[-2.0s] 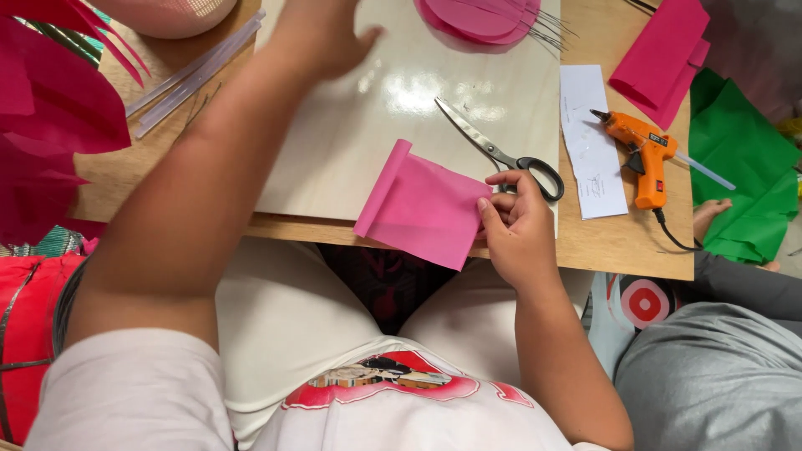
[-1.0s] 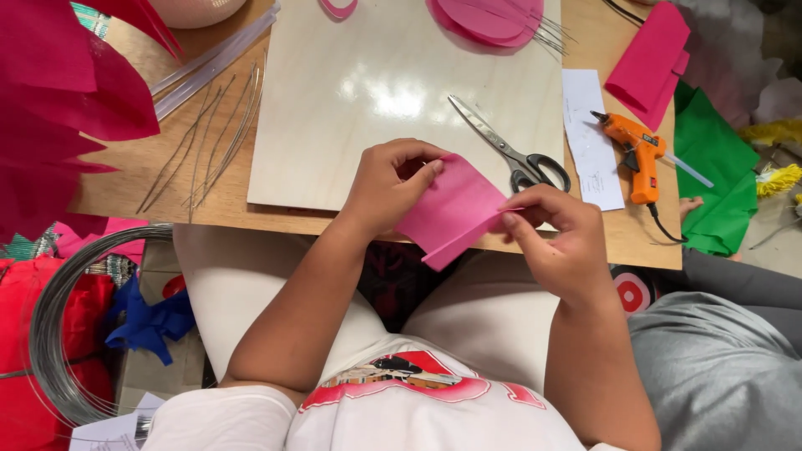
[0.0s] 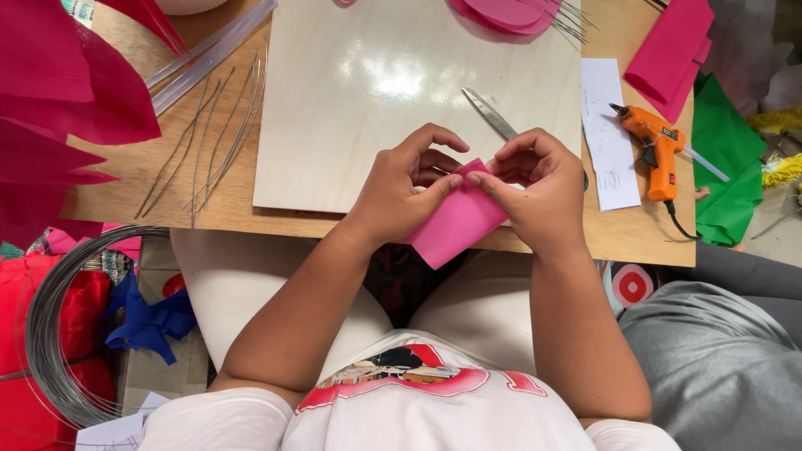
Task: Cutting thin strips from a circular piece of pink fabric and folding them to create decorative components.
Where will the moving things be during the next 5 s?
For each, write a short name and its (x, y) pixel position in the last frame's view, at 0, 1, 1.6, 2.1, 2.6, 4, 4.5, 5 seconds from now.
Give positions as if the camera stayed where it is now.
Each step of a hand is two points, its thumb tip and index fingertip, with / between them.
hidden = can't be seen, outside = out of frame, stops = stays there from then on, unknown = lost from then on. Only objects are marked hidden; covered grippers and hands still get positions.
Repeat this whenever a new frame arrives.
pink fabric sheet: (459, 217) (465, 217) (466, 215) (469, 229) (467, 229) (454, 240) (460, 250) (458, 260)
left hand: (459, 173)/(466, 144) (449, 192)/(476, 187) (453, 193)/(477, 188) (453, 204)/(476, 200) (452, 202)/(473, 207) (444, 221)/(473, 212) (441, 238)/(477, 221) (439, 252)/(486, 237)
right hand: (471, 175)/(498, 160) (472, 164)/(501, 156) (488, 169)/(506, 154) (524, 228)/(510, 220) (484, 230)/(482, 229) (458, 268)/(442, 271) (471, 280)/(451, 280) (482, 276)/(477, 274)

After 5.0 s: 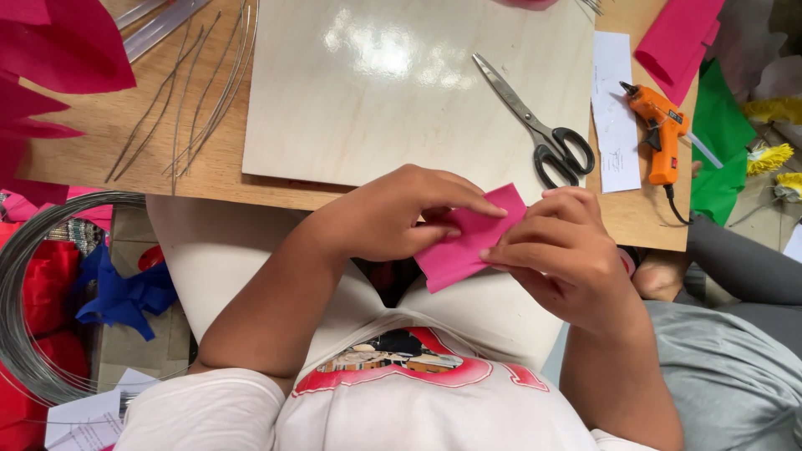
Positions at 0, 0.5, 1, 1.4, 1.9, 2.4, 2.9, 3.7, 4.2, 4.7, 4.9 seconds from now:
pink fabric sheet: (469, 239) (475, 237) (478, 233) (482, 237) (483, 225) (487, 222) (495, 212) (505, 204) (526, 203) stops
left hand: (447, 231)/(500, 216) (454, 231)/(510, 222) (443, 228)/(506, 211) (451, 227)/(516, 195) (464, 224)/(519, 172) (472, 224)/(514, 177) (457, 222)/(516, 171) (502, 194)/(529, 178) (530, 179)/(521, 195) stops
right hand: (494, 257)/(490, 255) (482, 236)/(550, 220) (522, 219)/(551, 203) (514, 217)/(533, 208) (507, 201)/(557, 187) (511, 196)/(568, 188) (514, 196)/(573, 188) (530, 201)/(540, 199) (530, 201)/(541, 208) (534, 198)/(540, 193) (549, 188)/(553, 181)

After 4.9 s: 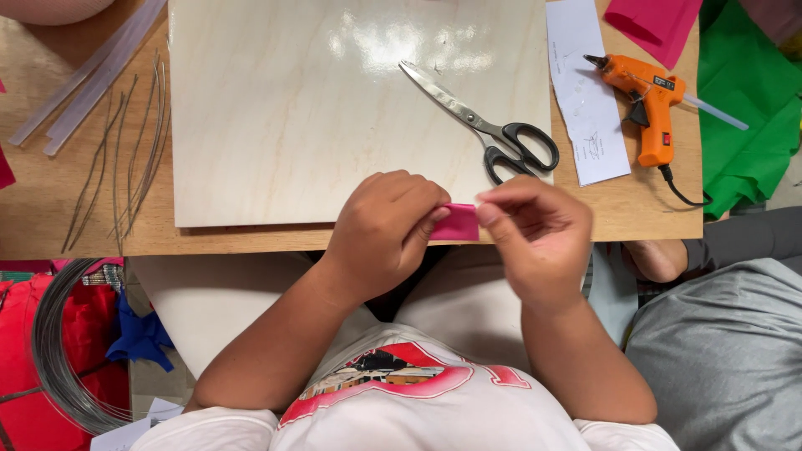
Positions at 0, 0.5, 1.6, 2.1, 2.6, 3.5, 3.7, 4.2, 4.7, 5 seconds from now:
pink fabric sheet: (456, 222) (396, 173) (424, 192) (435, 200) (442, 199) (438, 199) (434, 199) (450, 203) (445, 199) (437, 193)
black-handled scissors: (475, 120) (482, 126) (463, 241) (464, 246) (467, 244) (469, 244) (468, 243) (473, 239) (468, 235) (459, 227)
left hand: (448, 200)/(443, 212) (376, 155)/(383, 171) (401, 174)/(405, 190) (421, 182)/(421, 192) (421, 180)/(424, 193) (411, 183)/(409, 204) (414, 181)/(408, 204) (428, 189)/(429, 204) (428, 183)/(423, 206) (423, 178)/(416, 202)
right hand: (479, 200)/(484, 192) (519, 171)/(533, 147) (450, 333)/(467, 275) (461, 336)/(462, 291) (466, 327)/(466, 292) (465, 319)/(474, 302) (465, 318)/(475, 304) (477, 309)/(471, 295) (463, 291)/(466, 289) (455, 279)/(462, 285)

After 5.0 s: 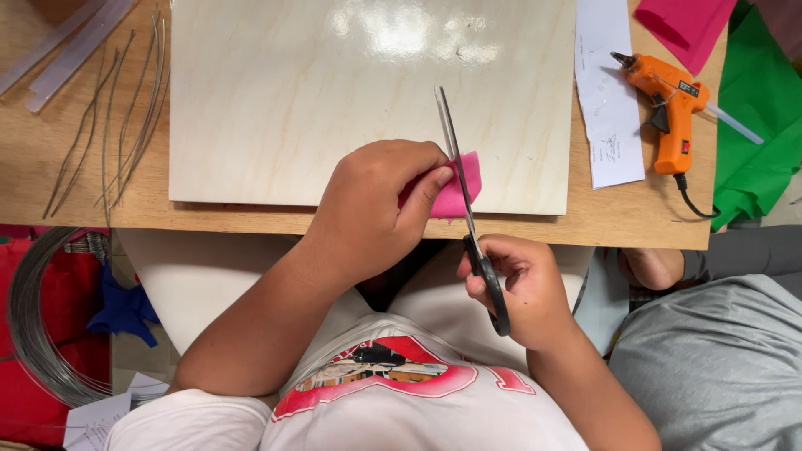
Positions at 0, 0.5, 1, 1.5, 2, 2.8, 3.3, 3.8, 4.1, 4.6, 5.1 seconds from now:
pink fabric sheet: (454, 187) (456, 207) (463, 219) (468, 214) (469, 216) (457, 190) (455, 186) (450, 181) (447, 181) (450, 185) (443, 193)
black-handled scissors: (470, 223) (520, 191) (549, 174) (567, 169) (572, 170) (468, 238) (468, 237) (468, 236) (465, 233) (466, 228) (468, 227)
left hand: (440, 170)/(430, 194) (450, 186)/(445, 204) (457, 201)/(448, 218) (459, 192)/(445, 207) (461, 195)/(448, 208) (445, 171)/(433, 189) (449, 166)/(434, 184) (450, 162)/(436, 182) (449, 161)/(431, 181) (455, 169)/(441, 186) (455, 170)/(440, 189)
right hand: (464, 278)/(467, 282) (483, 253)/(476, 220) (470, 234)/(484, 219) (481, 225)/(495, 210) (487, 228)/(499, 211) (483, 313)/(456, 295) (483, 312)/(461, 302) (471, 306)/(461, 306) (465, 305)/(461, 306) (469, 290)/(457, 300) (464, 285)/(456, 298)

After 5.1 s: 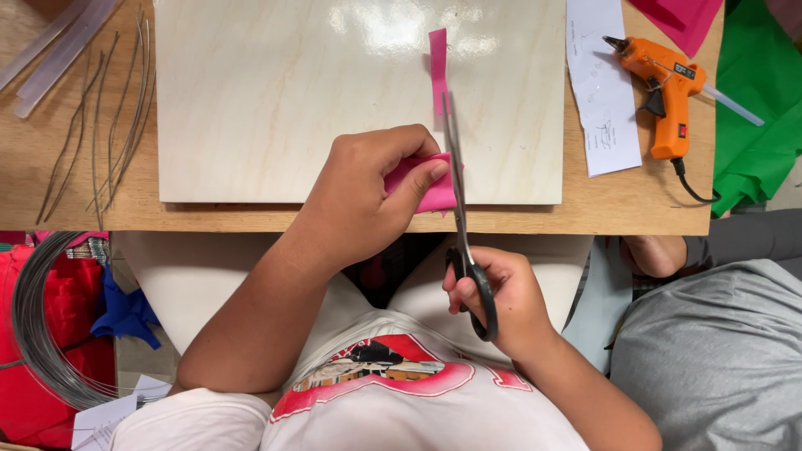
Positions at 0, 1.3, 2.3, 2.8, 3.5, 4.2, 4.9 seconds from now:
pink fabric sheet: (431, 185) (429, 197) (424, 188) (418, 181) (426, 180) (417, 187) (432, 228)
black-handled scissors: (460, 219) (526, 172) (448, 234) (448, 233) (451, 228) (447, 222) (516, 173)
left hand: (442, 162)/(429, 182) (431, 177)/(413, 160) (425, 161)/(405, 163) (423, 155)/(390, 154) (432, 153)/(391, 156) (431, 159)/(387, 160) (439, 209)/(427, 205)
right hand: (456, 279)/(451, 292) (464, 238)/(467, 238) (461, 309)/(441, 304) (460, 310)/(446, 308) (455, 300)/(447, 306) (447, 292)/(449, 302) (441, 238)/(459, 238)

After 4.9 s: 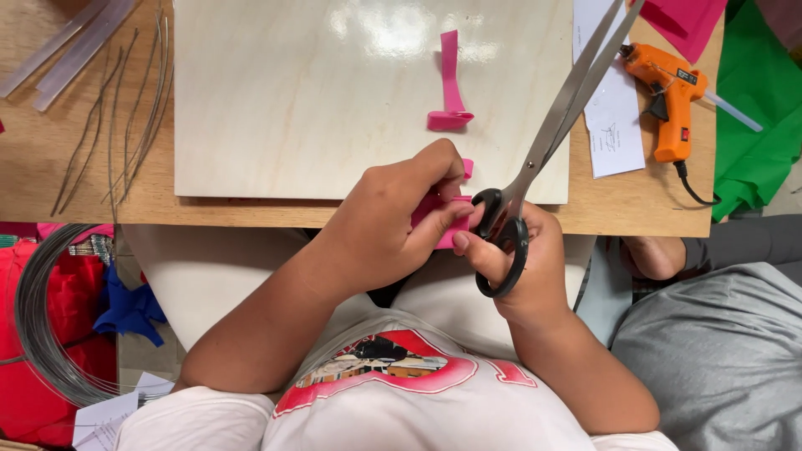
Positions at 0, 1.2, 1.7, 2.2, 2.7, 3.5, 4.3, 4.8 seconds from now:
pink fabric sheet: (447, 222) (423, 179) (425, 181) (425, 179) (424, 177) (432, 182) (430, 211) (436, 204)
black-handled scissors: (529, 169) (470, 225) (457, 225) (453, 224) (454, 225) (456, 219) (512, 166) (530, 158)
left hand: (455, 203)/(445, 197) (396, 176)/(431, 175) (395, 175)/(436, 176) (396, 173)/(435, 173) (397, 170)/(433, 171) (413, 173)/(443, 178) (428, 195)/(451, 200) (417, 201)/(434, 202)
right hand: (455, 232)/(471, 232) (477, 287)/(450, 277) (469, 290)/(447, 287) (464, 291)/(452, 293) (462, 294)/(458, 300) (462, 281)/(450, 290) (455, 227)/(460, 225) (450, 216)/(465, 218)

